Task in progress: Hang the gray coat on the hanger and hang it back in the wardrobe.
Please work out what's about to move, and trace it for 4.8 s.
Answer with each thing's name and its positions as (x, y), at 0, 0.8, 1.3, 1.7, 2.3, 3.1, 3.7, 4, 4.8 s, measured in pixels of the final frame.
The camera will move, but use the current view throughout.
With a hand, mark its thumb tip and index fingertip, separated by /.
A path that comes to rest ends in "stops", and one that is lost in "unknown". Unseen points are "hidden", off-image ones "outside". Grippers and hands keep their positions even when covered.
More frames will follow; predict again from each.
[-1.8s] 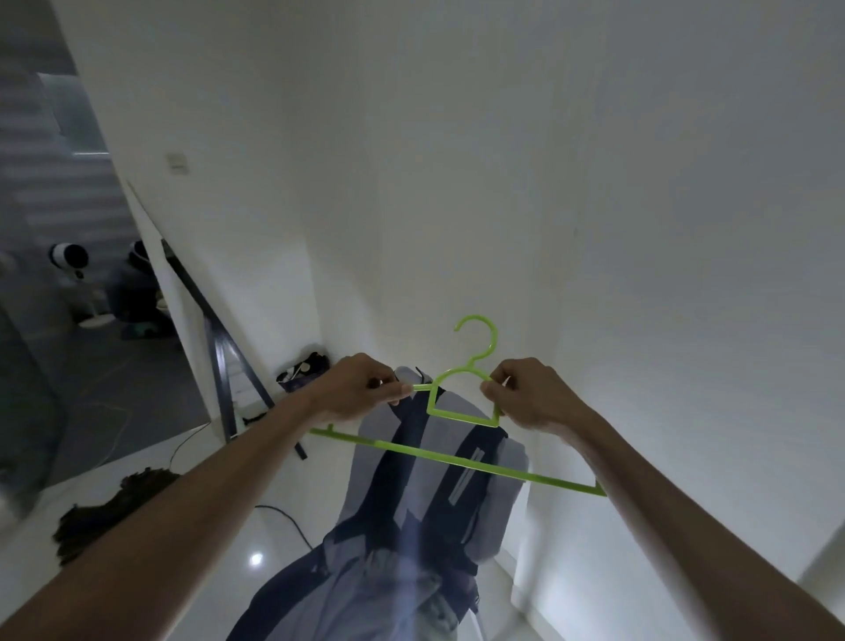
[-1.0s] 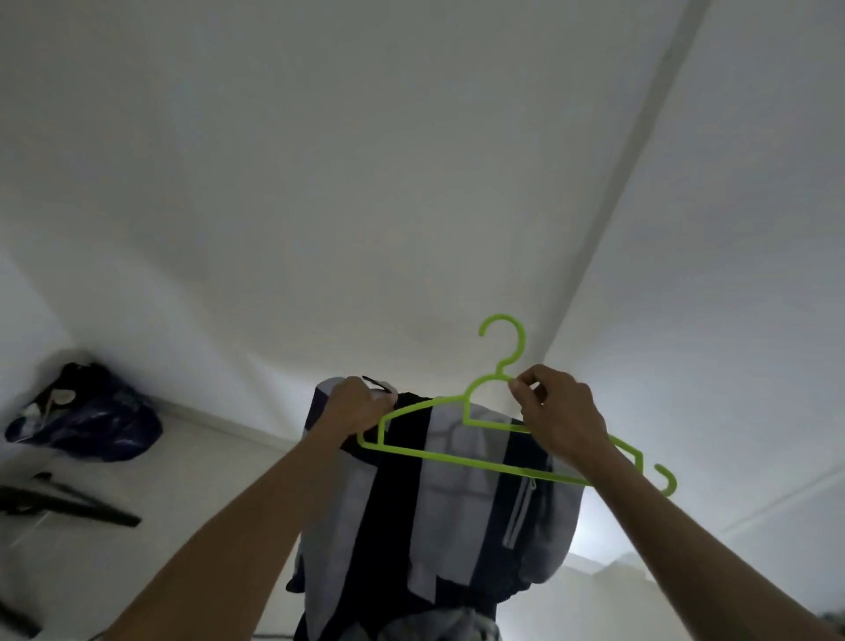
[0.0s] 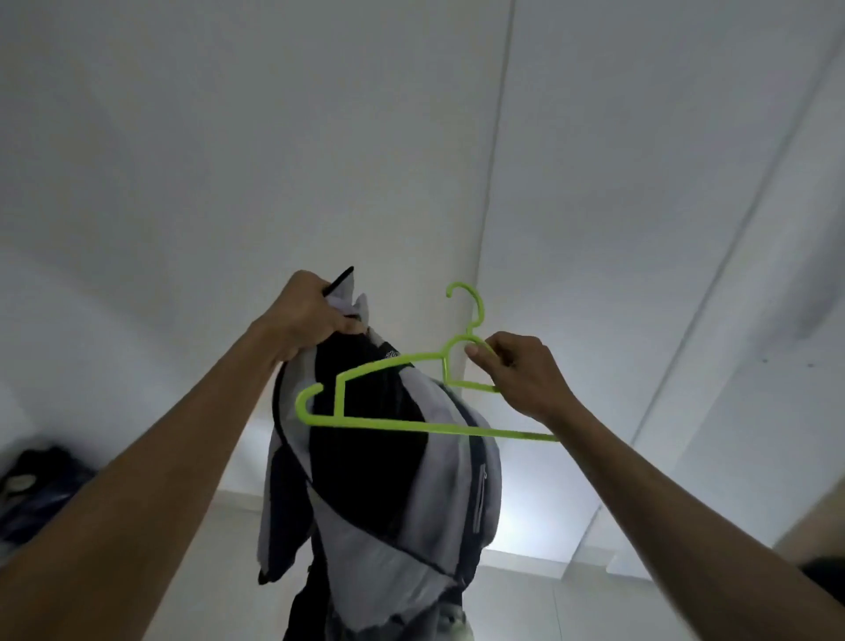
green plastic hanger: (462, 385) (491, 502) (377, 312) (429, 333) (454, 309) (370, 302) (409, 317) (383, 355) (241, 371)
gray coat with navy stripes: (385, 482) outside (381, 573) (394, 529) (389, 544) (320, 571) (273, 579) (272, 554) (309, 562)
left hand: (361, 333)/(344, 328) (478, 253)/(458, 223) (361, 383)/(358, 282) (410, 223)/(437, 236) (149, 358)/(156, 321) (284, 228)/(239, 284) (289, 128)/(248, 237) (258, 160)/(254, 234) (86, 318)/(128, 330)
right hand: (468, 340)/(480, 367) (505, 446)/(511, 493) (425, 184)/(450, 261) (474, 277)/(463, 345) (517, 207)/(531, 239) (418, 183)/(421, 199) (462, 316)/(438, 351) (446, 404)/(471, 366) (494, 318)/(515, 313)

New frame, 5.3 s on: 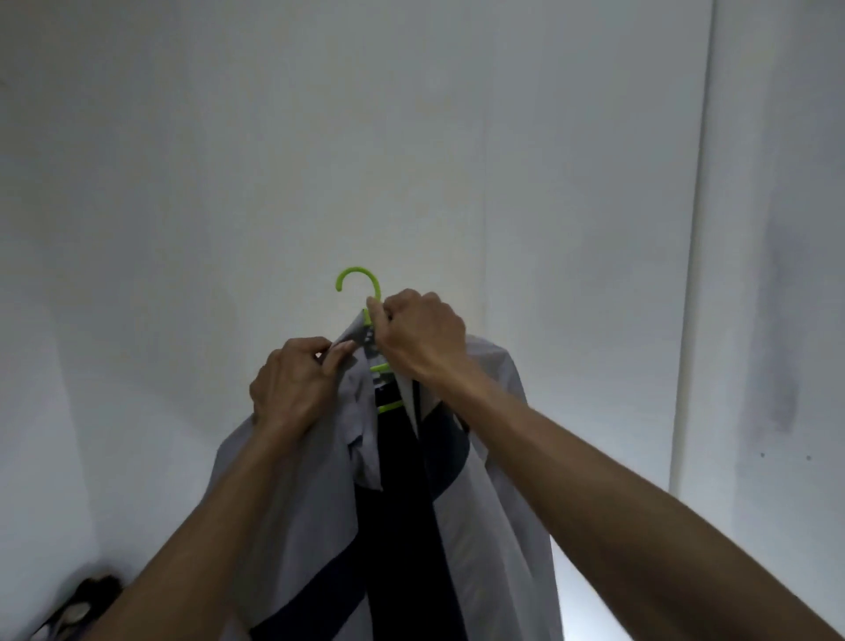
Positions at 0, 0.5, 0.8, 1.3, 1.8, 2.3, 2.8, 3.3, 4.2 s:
green plastic hanger: (380, 369) (405, 383) (399, 429) (419, 394) (406, 410) (393, 425) (415, 390) (416, 400) (348, 390)
gray coat with navy stripes: (389, 502) (404, 500) (388, 519) (395, 526) (389, 531) (397, 538) (393, 527) (393, 543) (354, 522)
left hand: (351, 335)/(337, 361) (365, 327)/(355, 362) (348, 324)/(349, 356) (281, 383)/(275, 426) (306, 361)/(306, 386) (364, 352)/(334, 388) (291, 368)/(264, 429) (281, 425)/(256, 460) (300, 372)/(295, 394)
right hand: (369, 295)/(385, 321) (400, 278)/(422, 271) (404, 298)/(409, 329) (421, 244)/(421, 252) (400, 259)/(400, 266) (391, 275)/(385, 281) (429, 233)/(422, 240) (431, 247)/(428, 250) (461, 408)/(460, 362)

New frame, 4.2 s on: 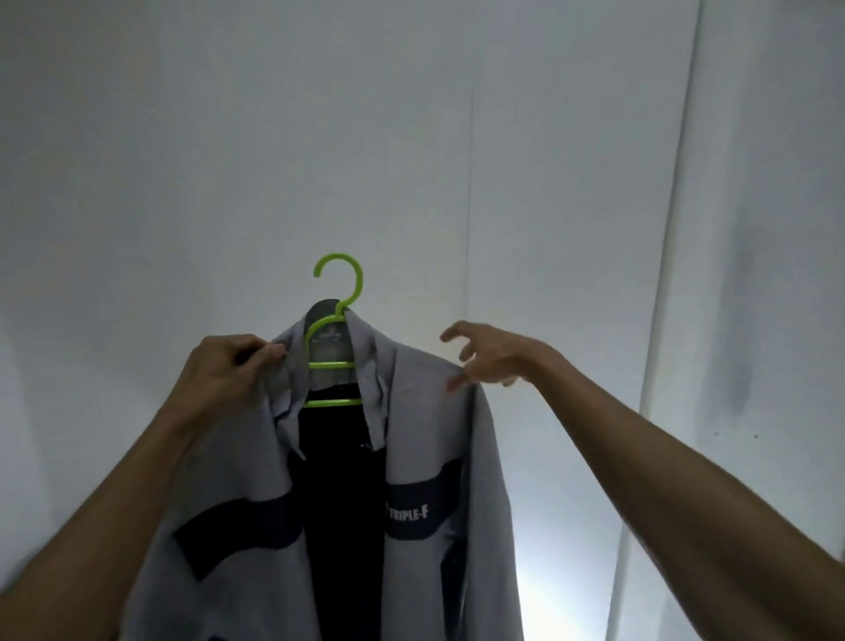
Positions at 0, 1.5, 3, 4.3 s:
green plastic hanger: (331, 365) (328, 353) outside outside
gray coat with navy stripes: (337, 496) (333, 489) outside outside
left hand: (282, 346)/(276, 368) (286, 331)/(286, 352) outside/(793, 390) outside
right hand: (445, 385)/(444, 340) (426, 353)/(431, 356) outside outside

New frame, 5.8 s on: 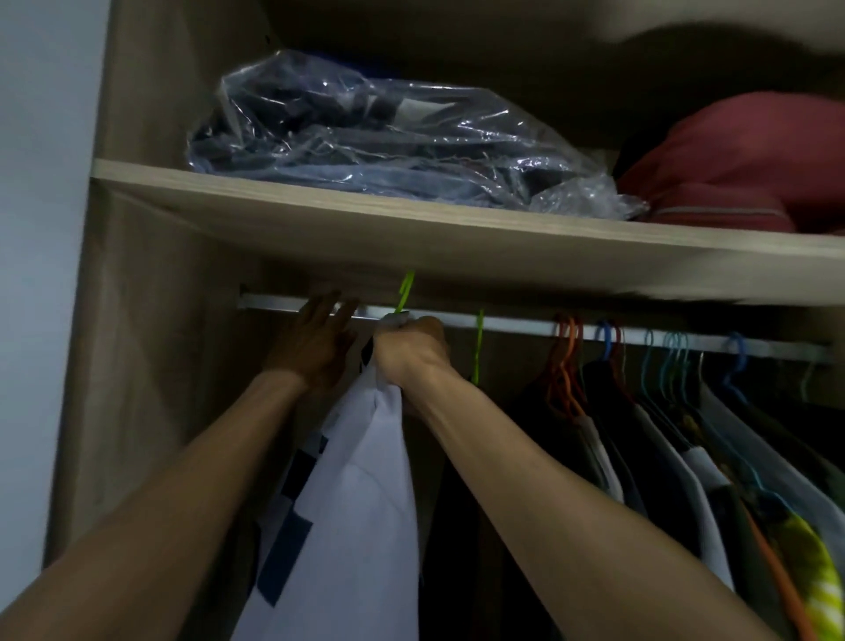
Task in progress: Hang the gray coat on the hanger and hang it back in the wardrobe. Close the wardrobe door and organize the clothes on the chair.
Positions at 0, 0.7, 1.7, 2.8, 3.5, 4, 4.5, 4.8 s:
green plastic hanger: (403, 299) (402, 323) (402, 325) (402, 325) hidden hidden hidden hidden
gray coat with navy stripes: (343, 509) (373, 508) outside outside hidden hidden hidden hidden
white wardrobe door: (37, 330) (37, 330) (37, 330) hidden hidden (379, 513) (320, 622) (320, 622)
left hand: (350, 335)/(354, 295) (369, 310)/(376, 287) (239, 424)/(221, 361) unknown
right hand: (384, 320)/(392, 331) (377, 359)/(394, 354) (337, 421)/(344, 379) unknown

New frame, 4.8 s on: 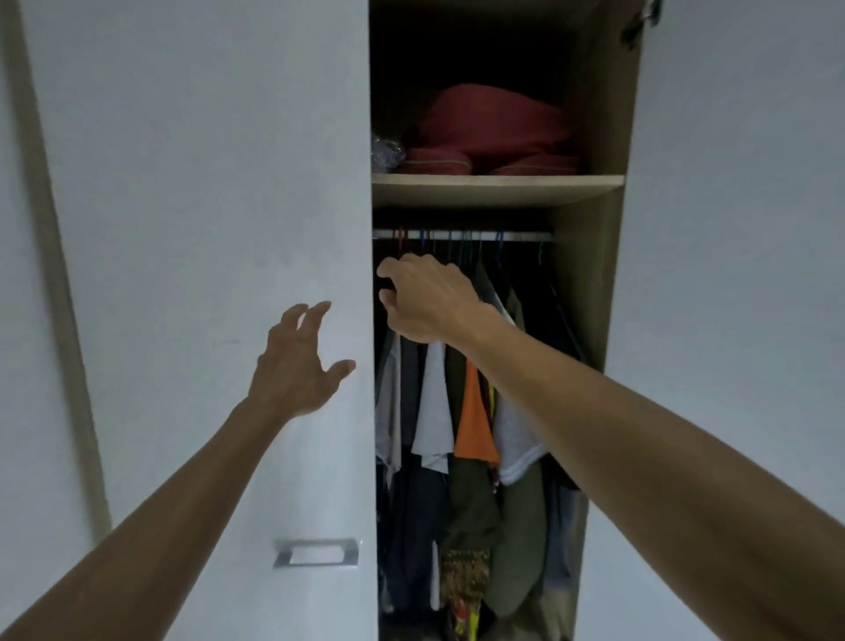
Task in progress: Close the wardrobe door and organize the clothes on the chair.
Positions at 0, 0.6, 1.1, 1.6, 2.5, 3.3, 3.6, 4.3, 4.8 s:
mirrored wardrobe door: (733, 317) (733, 317) (753, 319) (620, 326) (492, 303) (474, 329) (447, 316) stops
white wardrobe door: hidden hidden hidden (742, 322) (742, 322) (742, 322) (742, 322) (741, 333) outside
left hand: (350, 361)/(320, 301) (710, 436)/(660, 349) outside outside (447, 308)/(418, 244) (439, 303)/(413, 258) (578, 352)/(564, 314) (690, 356)/(679, 350) outside
right hand: (384, 291)/(380, 267) (731, 307)/(716, 274) outside outside (472, 260)/(485, 198) (474, 261)/(471, 226) (608, 271)/(593, 238) (686, 274)/(677, 259) outside

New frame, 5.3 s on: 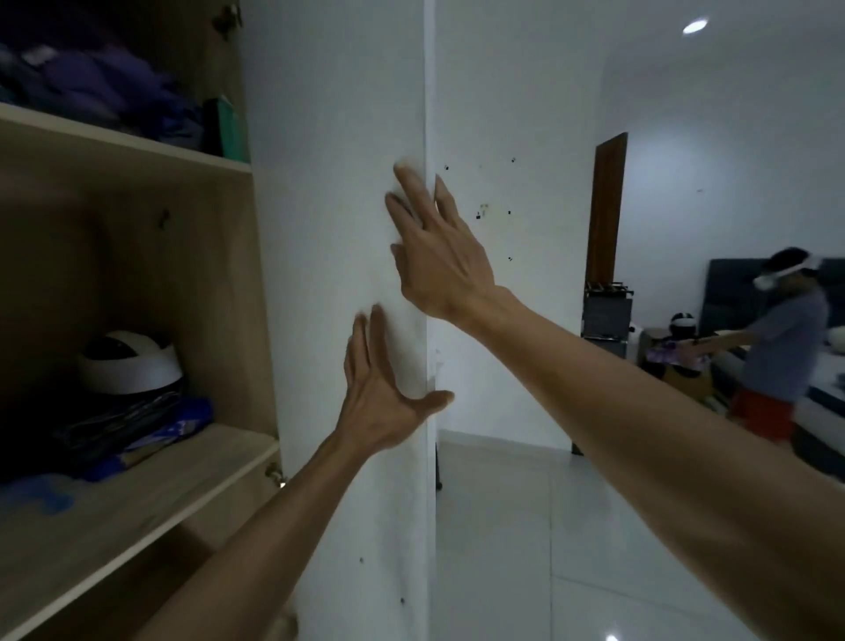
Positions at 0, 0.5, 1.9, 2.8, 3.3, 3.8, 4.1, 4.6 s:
white wardrobe door: (350, 344) (378, 314) (400, 332) hidden hidden hidden hidden hidden
left hand: (458, 392)/(372, 310) (508, 350)/(434, 285) (432, 364)/(399, 309) unknown
right hand: (399, 248)/(397, 200) (463, 246)/(464, 200) (443, 264)/(441, 229) unknown

